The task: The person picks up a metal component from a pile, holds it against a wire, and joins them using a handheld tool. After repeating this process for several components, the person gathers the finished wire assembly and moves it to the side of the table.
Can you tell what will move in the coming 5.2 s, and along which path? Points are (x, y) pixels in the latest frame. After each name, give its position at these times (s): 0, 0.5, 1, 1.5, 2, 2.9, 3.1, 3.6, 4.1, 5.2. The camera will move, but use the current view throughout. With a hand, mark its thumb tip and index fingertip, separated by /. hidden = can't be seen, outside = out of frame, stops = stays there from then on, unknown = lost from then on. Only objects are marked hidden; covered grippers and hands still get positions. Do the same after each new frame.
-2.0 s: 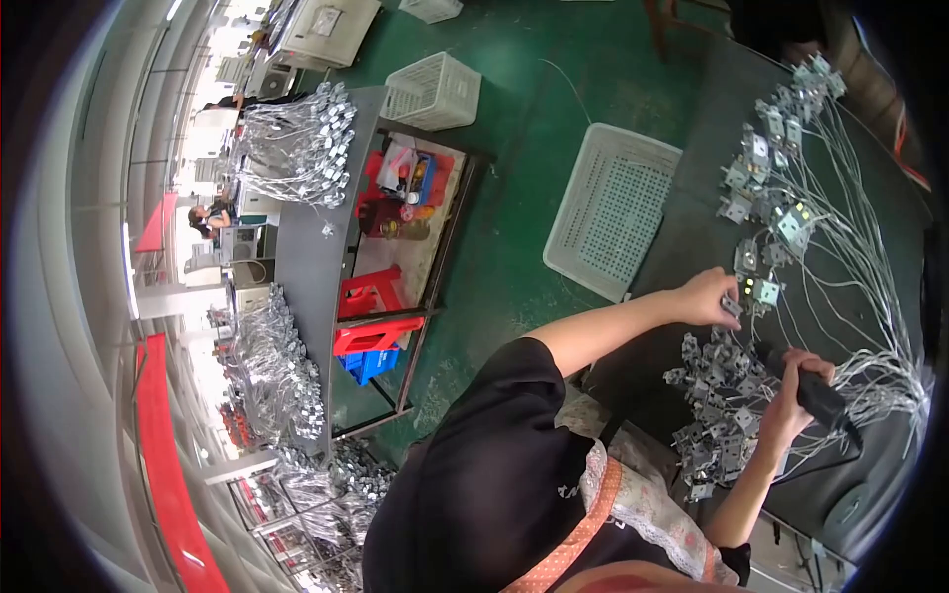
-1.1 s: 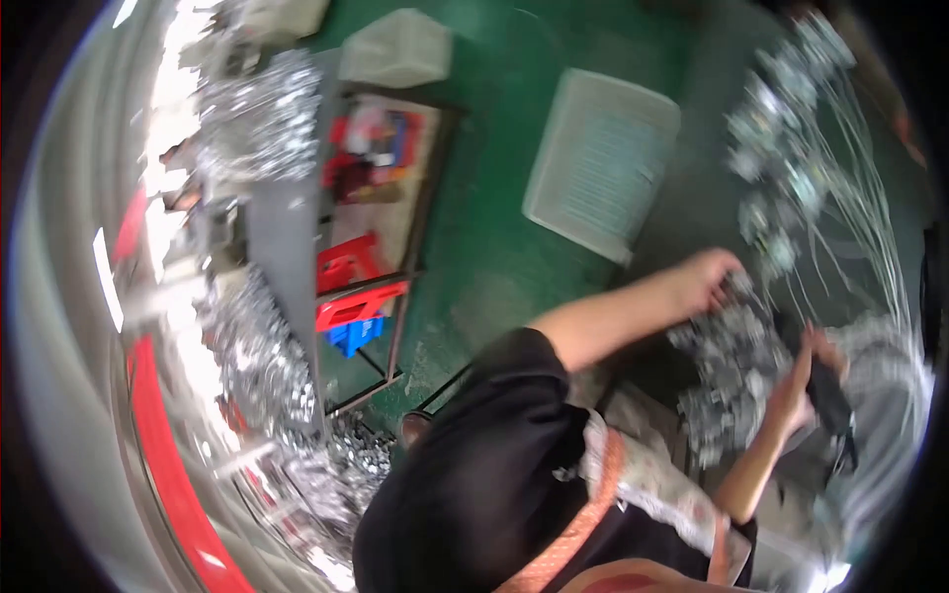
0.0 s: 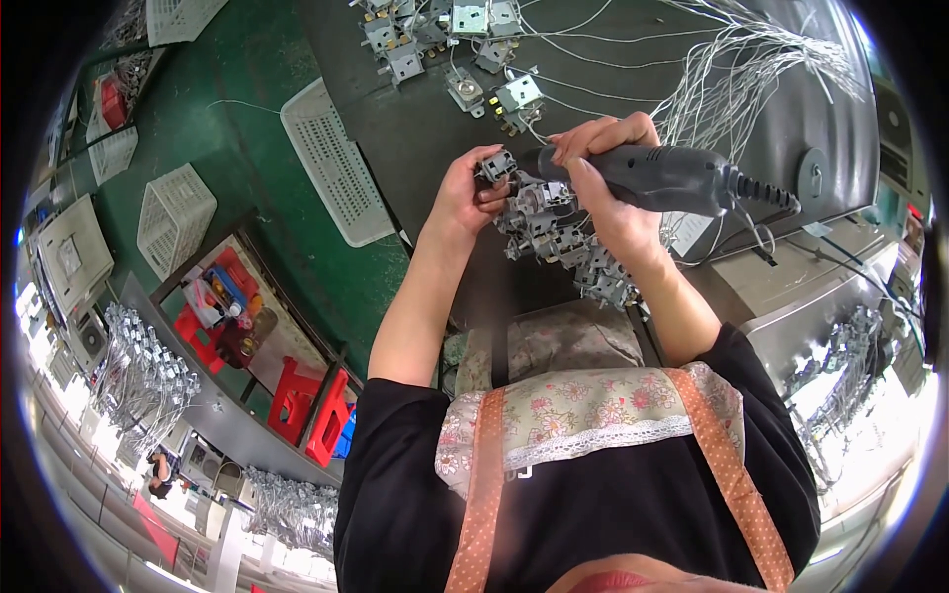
black electric screwdriver: (652, 178) (668, 185) (668, 206) (726, 217) (716, 221) (680, 253) (672, 241) (705, 223) (692, 262) (639, 162)
metal component with wire: (519, 98) (519, 98) (525, 107) (511, 133) (515, 132) (529, 182) (531, 181) (504, 169) (510, 175) (484, 148)
left hand: (494, 145)/(487, 165) (483, 131)/(480, 98) (499, 124)/(537, 82) (503, 148)/(515, 96) (508, 140)/(502, 92) (533, 192)/(498, 167) (533, 193)/(502, 166) (526, 192)/(491, 157) (515, 193)/(506, 163) (495, 98)/(459, 106)
right hand: (568, 166)/(598, 147) (594, 171)/(622, 153) (595, 187)/(627, 168) (667, 192)/(706, 179) (660, 192)/(700, 182) (588, 229)/(629, 203) (575, 215)/(610, 196) (625, 198)/(664, 177) (598, 235)/(647, 209) (576, 144)/(607, 132)

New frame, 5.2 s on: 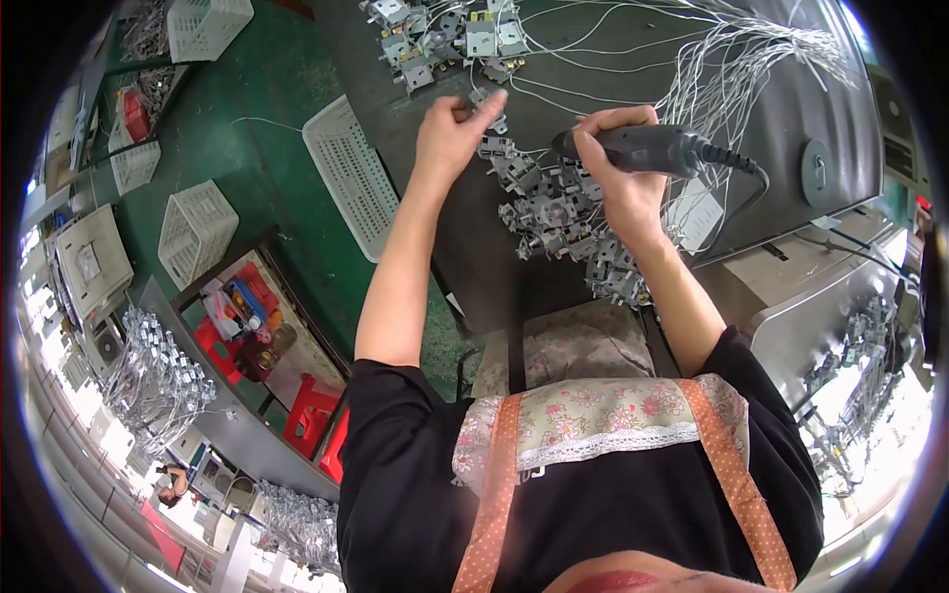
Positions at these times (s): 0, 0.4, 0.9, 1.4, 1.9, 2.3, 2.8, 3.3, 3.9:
black electric screwdriver: (638, 150) (644, 143) (656, 140) (612, 127) (600, 126) (607, 117) (708, 132) (695, 128) (692, 134)
metal component with wire: (482, 104) (468, 102) (460, 114) (468, 146) (470, 149) (473, 150) (449, 128) stops
metal component with wire: hidden hidden hidden hidden hidden hidden (539, 118) (539, 133) (545, 136)
left hand: (506, 106)/(474, 117) (457, 84)/(470, 92) (486, 119)/(459, 106) (484, 150)/(466, 133) (485, 158)/(468, 138) (482, 157)/(468, 135) (538, 138)/(509, 114) (542, 146)/(534, 119) (548, 151)/(540, 123)
right hand: (578, 137)/(606, 125) (586, 132)/(613, 122) (588, 128)/(617, 116) (522, 125)/(556, 98) (513, 128)/(546, 99) (525, 116)/(552, 92) (648, 113)/(677, 102) (627, 105)/(653, 94) (619, 114)/(647, 100)

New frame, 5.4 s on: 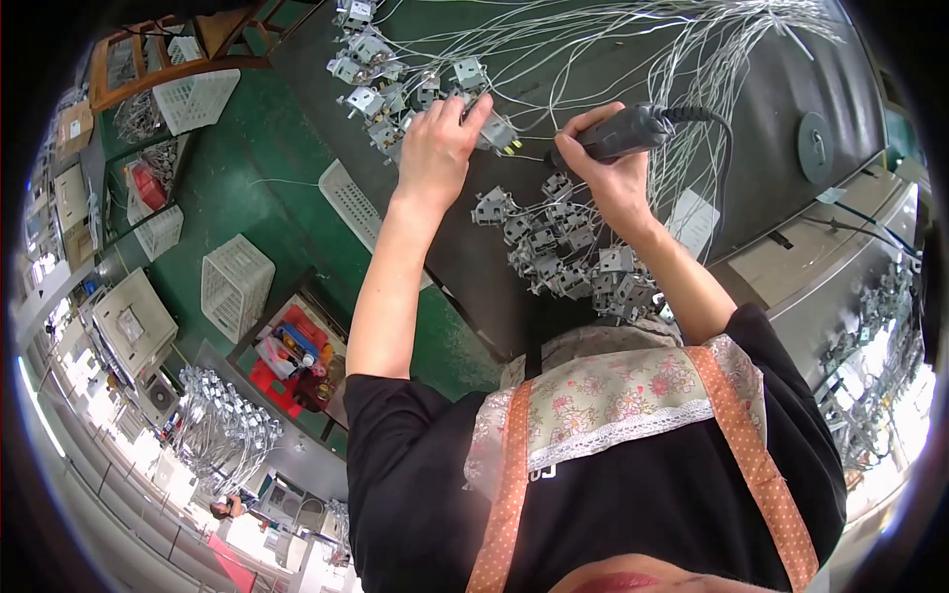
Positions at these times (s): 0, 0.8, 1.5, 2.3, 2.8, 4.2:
black electric screwdriver: (615, 136) (635, 153) (648, 167) (631, 125) (627, 138) (612, 166)
metal component with wire: (498, 133) (514, 153) (527, 169) (529, 169) hidden hidden
metal component with wire: hidden (476, 135) (476, 135) (476, 135) (482, 93) (501, 180)
left hand: (458, 131)/(485, 99) (526, 165)/(531, 146) (539, 179)/(530, 147) (540, 171)/(523, 155) (532, 129)/(520, 114) (501, 154)/(508, 163)
right hand: (560, 142)/(575, 133) (583, 151)/(595, 140) (575, 160)/(601, 138) (567, 129)/(581, 115) (589, 126)/(599, 118) (551, 157)/(559, 151)

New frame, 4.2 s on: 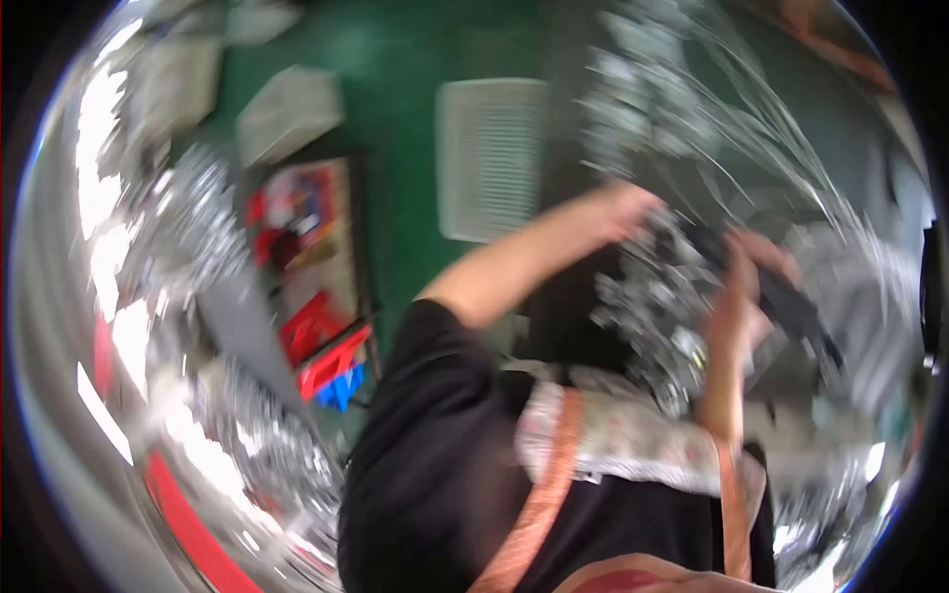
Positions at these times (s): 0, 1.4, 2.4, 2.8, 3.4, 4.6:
black electric screwdriver: (764, 289) (772, 279) (772, 281) (722, 222) (737, 243) (747, 231)
metal component with wire: (660, 222) (702, 248) hidden hidden hidden hidden
metal component with wire: hidden (648, 156) (648, 156) (635, 146) (644, 184) (623, 198)
left hand: (656, 200)/(654, 211) (644, 188)/(632, 196) (614, 217)/(615, 203) (613, 156)/(600, 127) (626, 197)/(626, 177) (639, 134)/(647, 114)
right hand: (731, 247)/(742, 250) (737, 243)/(761, 245) (732, 232)/(758, 232) (678, 200)/(693, 202) (689, 210)/(717, 205) (709, 201)/(727, 201)

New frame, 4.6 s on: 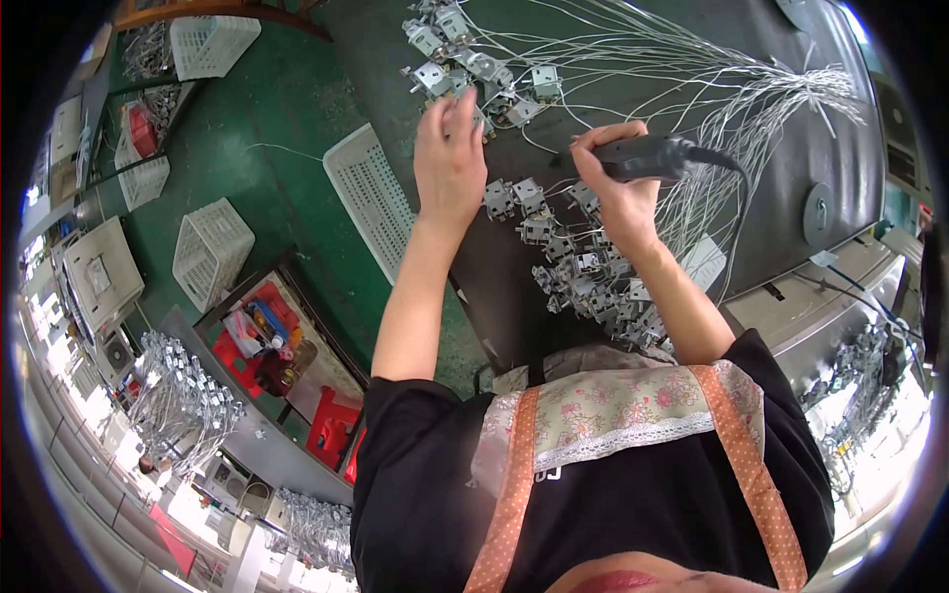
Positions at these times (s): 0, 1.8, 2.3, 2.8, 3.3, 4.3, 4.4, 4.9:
black electric screwdriver: (635, 159) (667, 157) (727, 215) (620, 176) (628, 174) (682, 213) (675, 214) (677, 219)
metal component with wire: (483, 122) (516, 163) hidden hidden hidden hidden hidden hidden
metal component with wire: hidden (508, 90) (508, 90) (508, 90) (524, 80) (523, 177) stops
left hand: (480, 125)/(475, 103) (518, 183)/(503, 148) (561, 182)/(555, 172) (510, 139)/(500, 108) (529, 97)/(518, 81) (529, 181)/(511, 162) (529, 183)/(515, 162) (528, 192)/(518, 169)
right hand: (578, 153)/(598, 141) (593, 141)/(615, 130) (650, 175)/(681, 163) (565, 167)/(587, 149) (566, 168)/(589, 148) (603, 188)/(635, 169) (601, 195)/(633, 173) (599, 200)/(632, 180)

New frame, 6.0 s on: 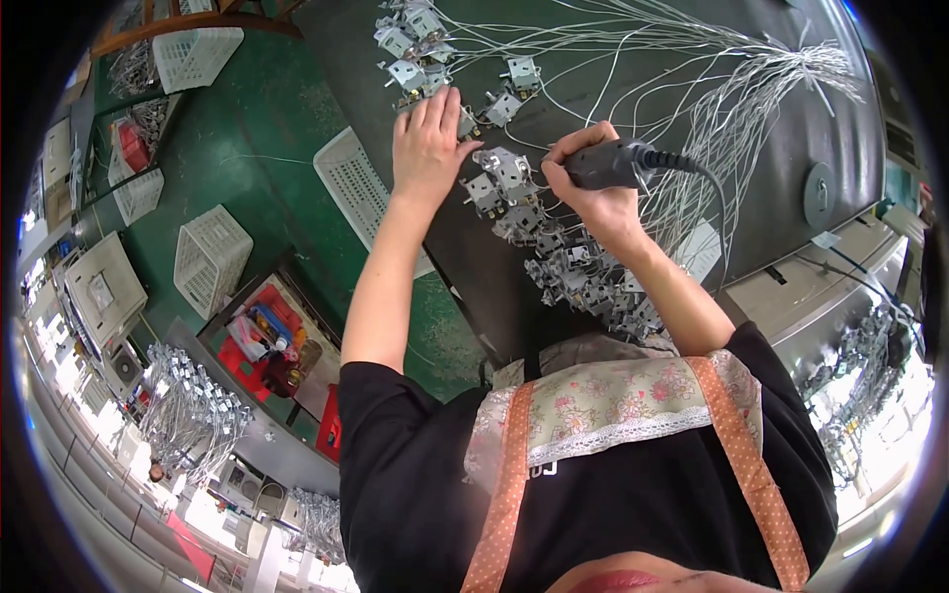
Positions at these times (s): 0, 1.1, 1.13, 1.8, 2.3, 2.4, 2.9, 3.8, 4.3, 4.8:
black electric screwdriver: (605, 166) (655, 192) (655, 192) (653, 169) (662, 178) (665, 176) (665, 185) (683, 169) stops
metal component with wire: (464, 122) (496, 170) (497, 170) (499, 169) hidden hidden hidden hidden hidden hidden
metal component with wire: (522, 73) (522, 73) (522, 73) (522, 73) (546, 122) (542, 109) (549, 129) (522, 128) stops
left hand: (472, 141)/(461, 93) (508, 181)/(495, 155) (508, 181)/(495, 156) (511, 179)/(497, 156) (544, 145)/(509, 137) (556, 127)/(512, 111) (547, 92)/(529, 96) (512, 107)/(529, 120) stops
right hand: (544, 167)/(564, 151) (578, 173)/(608, 155) (578, 173)/(608, 156) (577, 156)/(608, 137) (596, 163)/(622, 146) (599, 163)/(624, 147) (598, 169)/(623, 153) (607, 141)/(646, 127) (610, 143)/(647, 129) (604, 138)/(639, 126)

